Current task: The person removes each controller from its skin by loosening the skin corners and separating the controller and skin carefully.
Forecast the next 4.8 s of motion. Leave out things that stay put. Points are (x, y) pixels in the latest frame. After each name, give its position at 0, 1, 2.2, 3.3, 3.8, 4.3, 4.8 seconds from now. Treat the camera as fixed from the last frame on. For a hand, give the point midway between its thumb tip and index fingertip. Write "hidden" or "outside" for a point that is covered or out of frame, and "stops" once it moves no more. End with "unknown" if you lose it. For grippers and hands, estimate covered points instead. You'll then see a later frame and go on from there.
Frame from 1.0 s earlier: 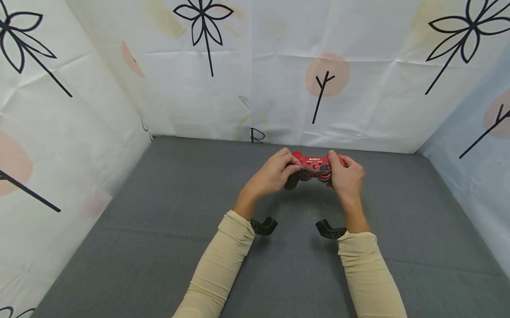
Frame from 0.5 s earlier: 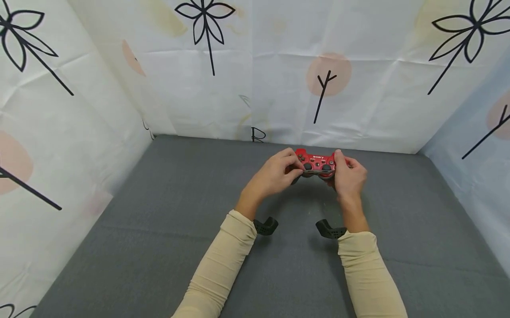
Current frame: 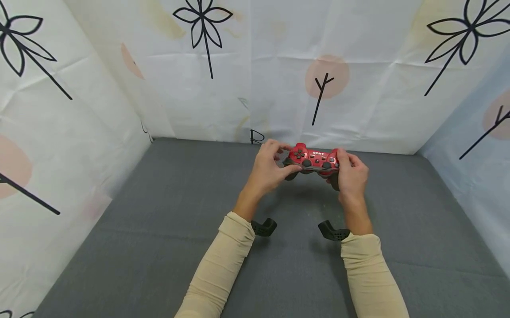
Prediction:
red game controller: (315, 160) (325, 161) (301, 147) (297, 161) (296, 162) (297, 164) (297, 167)
gray silicone controller skin: (313, 170) (323, 171) (300, 157) (295, 167) (296, 168) (296, 170) (297, 174)
left hand: (297, 160) (301, 172) (271, 166) (274, 170) (278, 168) (276, 171) (277, 176)
right hand: (337, 150) (343, 158) (321, 156) (318, 170) (318, 171) stops

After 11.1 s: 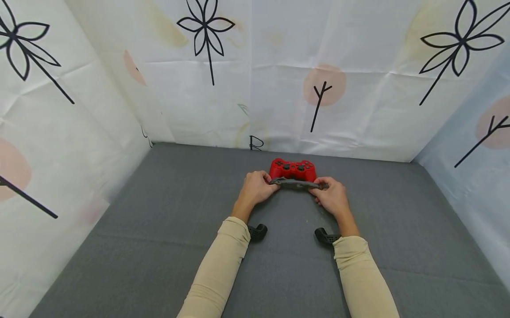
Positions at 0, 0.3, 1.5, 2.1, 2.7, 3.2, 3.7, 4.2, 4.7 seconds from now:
gray silicone controller skin: (295, 184) (294, 184) (296, 177) (295, 175) (290, 172) (291, 175) (290, 174) (291, 174) (299, 172)
left hand: (273, 185) (273, 186) (285, 170) (278, 165) (271, 158) (280, 163) (276, 162) (272, 161) (274, 168)
right hand: (312, 188) (310, 188) (303, 175) (308, 172) (312, 168) (314, 173) (313, 170) (311, 170) (318, 165)

